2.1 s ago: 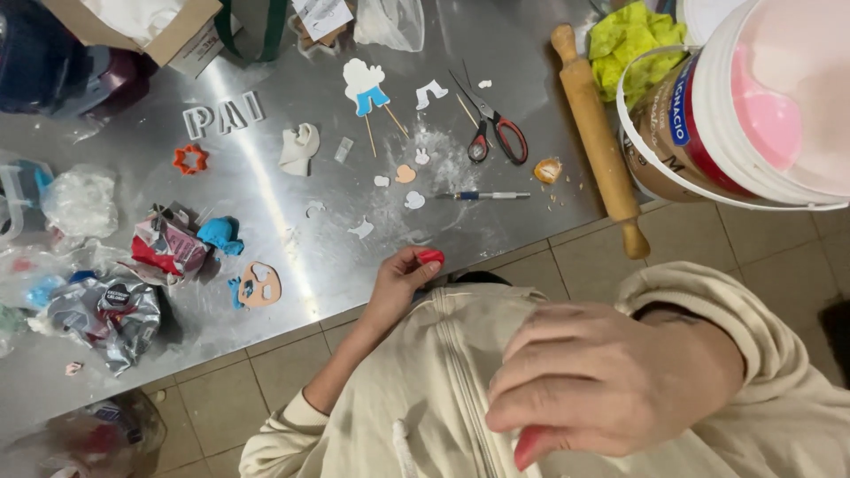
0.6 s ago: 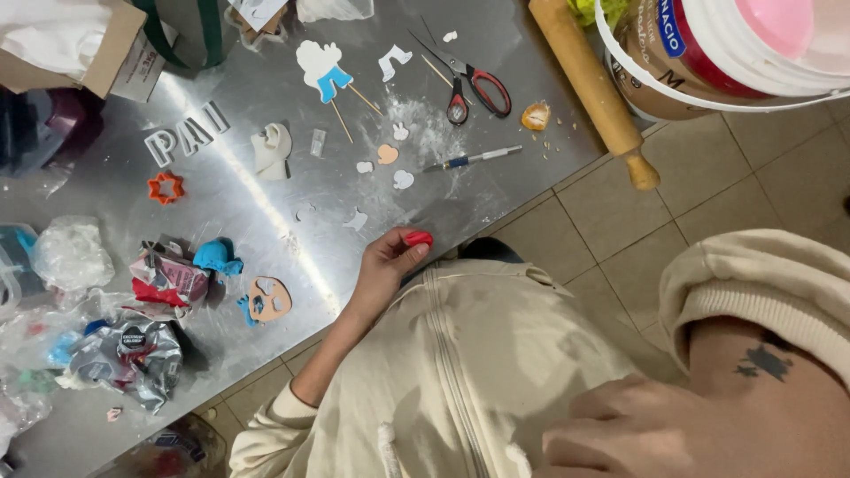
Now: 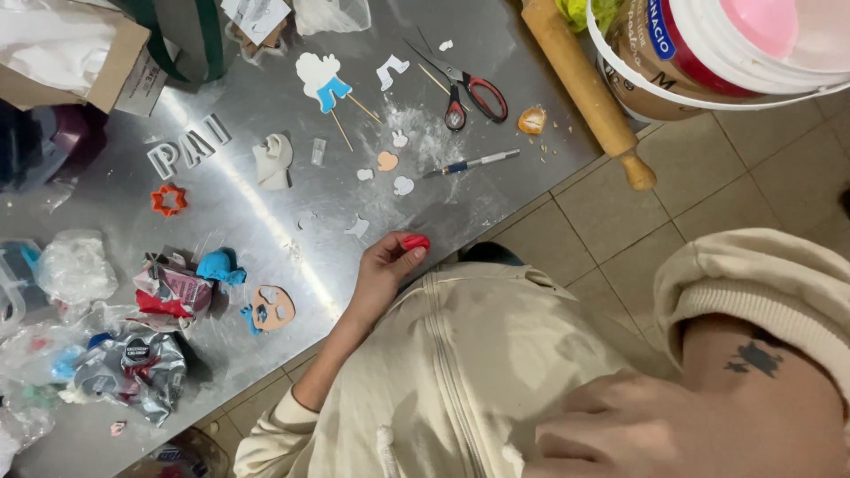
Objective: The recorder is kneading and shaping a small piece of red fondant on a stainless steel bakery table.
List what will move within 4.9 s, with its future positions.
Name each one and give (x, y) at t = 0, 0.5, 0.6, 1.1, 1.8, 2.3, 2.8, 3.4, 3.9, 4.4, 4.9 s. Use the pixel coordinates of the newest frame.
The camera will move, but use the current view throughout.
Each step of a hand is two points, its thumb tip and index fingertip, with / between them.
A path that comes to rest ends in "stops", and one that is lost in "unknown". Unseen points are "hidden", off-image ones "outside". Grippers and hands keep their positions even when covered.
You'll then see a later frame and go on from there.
small red fondant piece: (416, 243) (415, 242) (417, 243) (422, 242) (427, 239) (426, 240) (423, 241) (415, 244) (404, 249) (392, 251) (402, 245)
left hand: (422, 250)/(424, 244) (421, 250)/(424, 243) (423, 250)/(425, 244) (428, 250)/(430, 243) (433, 248)/(435, 242) (432, 245)/(434, 241) (432, 252)/(431, 238) (416, 251)/(421, 244) (410, 263)/(411, 252) (400, 256)/(400, 252) (407, 254)/(407, 239)
right hand: outside/(539, 472) outside/(566, 464) outside/(564, 466) outside outside (522, 241)/(548, 214) (528, 166)/(546, 143) (437, 245)/(427, 225) (407, 250)/(403, 235) outside (516, 207)/(535, 193)

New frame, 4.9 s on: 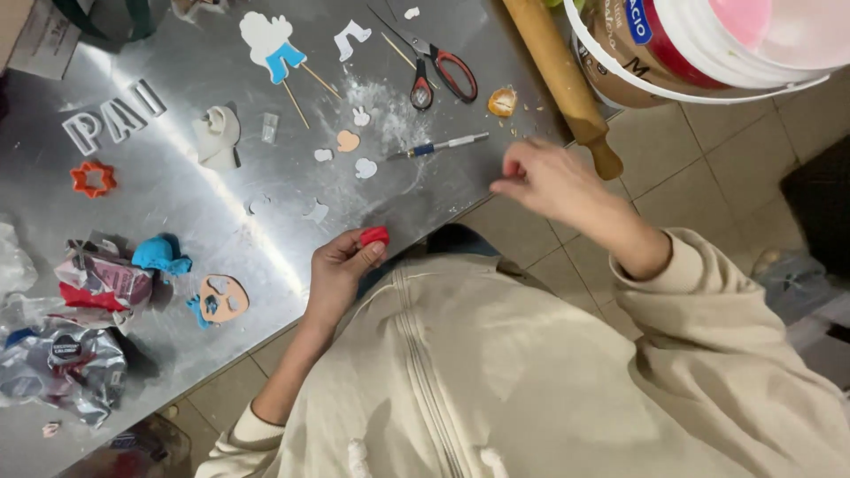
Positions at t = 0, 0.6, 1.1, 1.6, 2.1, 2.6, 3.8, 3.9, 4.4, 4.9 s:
small red fondant piece: (373, 236) (380, 233) (379, 231) (383, 224) (376, 222) (375, 230) (356, 246) (355, 243) (369, 237) (372, 237)
orange fruit segment: (502, 102) (495, 97) (496, 95) (621, 472) hidden hidden hidden hidden hidden hidden
left hand: (379, 246)/(379, 230) (386, 241)/(383, 223) (385, 240)/(383, 223) (388, 232)/(387, 216) (381, 233)/(382, 215) (382, 239)/(380, 224) (365, 250)/(360, 236) (364, 252)/(358, 238) (376, 244)/(373, 229) (380, 245)/(377, 230)
right hand: (493, 197)/(513, 182) (501, 90)/(503, 72) (502, 103)/(509, 86) (660, 398)/(646, 368) (603, 353)/(650, 352) (418, 234)/(414, 203) (448, 159)/(444, 126) (441, 179)/(433, 147) (470, 276)/(452, 239) (497, 421)/(461, 377)

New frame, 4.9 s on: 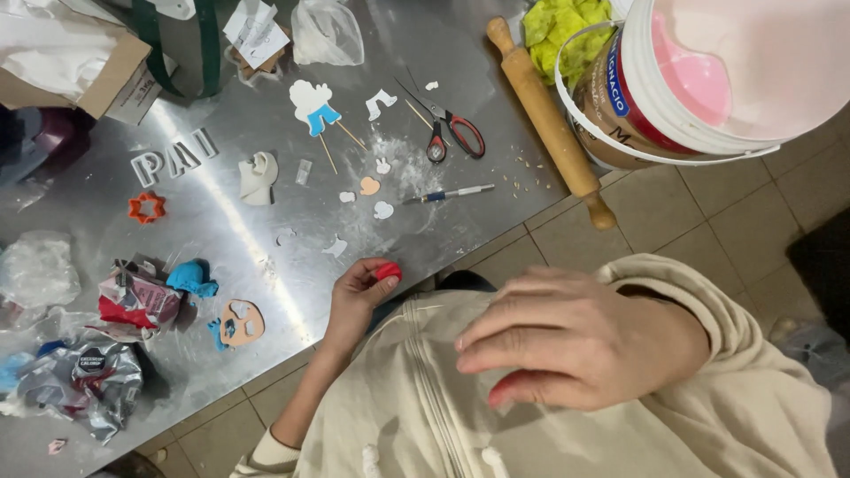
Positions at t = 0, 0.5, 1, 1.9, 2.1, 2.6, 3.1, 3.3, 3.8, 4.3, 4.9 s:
right hand: (498, 402)/(469, 359) outside/(455, 452) outside/(466, 466) outside/(485, 468) outside/(555, 459) outside/(588, 466) outside/(579, 472) outside/(580, 474) outside/(568, 473) outside outside

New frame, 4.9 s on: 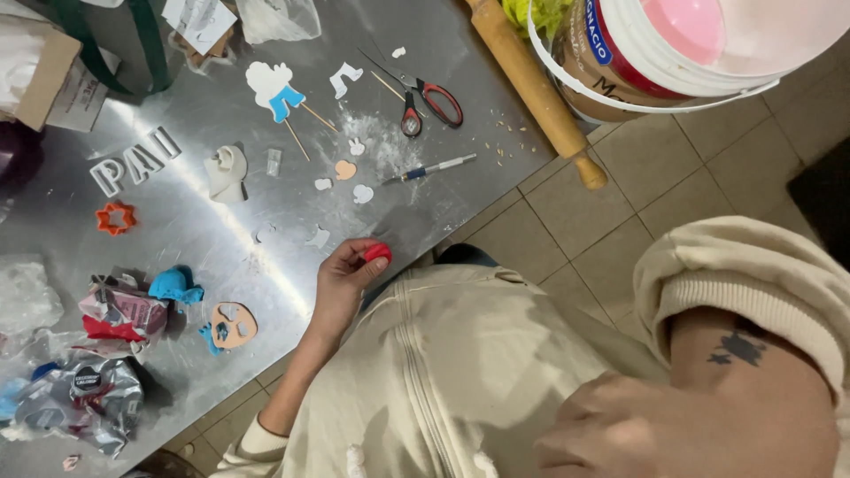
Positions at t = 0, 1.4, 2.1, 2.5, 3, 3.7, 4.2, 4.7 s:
right hand: outside outside outside outside outside outside/(618, 475) outside/(602, 460) outside/(580, 449)

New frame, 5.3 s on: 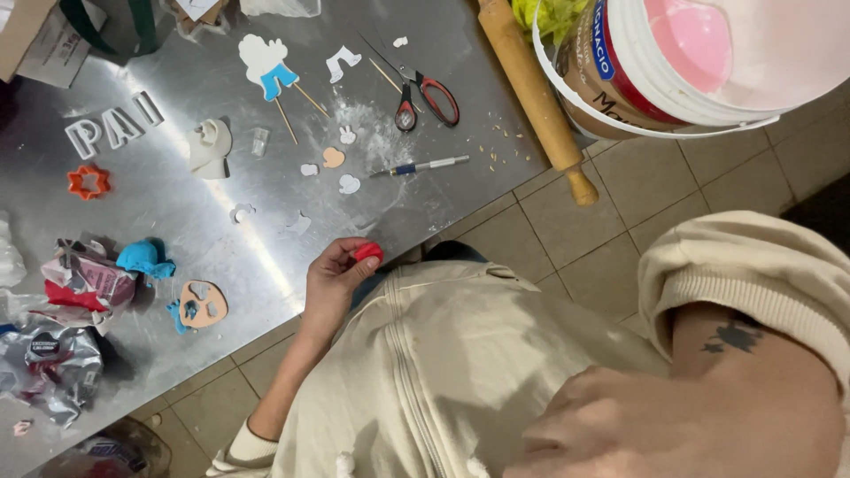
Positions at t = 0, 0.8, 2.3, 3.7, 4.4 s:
small red fondant piece: (368, 251) (363, 247) (372, 242) (375, 246) (350, 272)
left hand: (374, 259)/(371, 244) (368, 256)/(366, 241) (377, 251)/(376, 236) (380, 253)/(373, 231) (351, 276)/(344, 262)
right hand: outside/(554, 473) outside outside (498, 154)/(513, 141) (558, 181)/(575, 150)

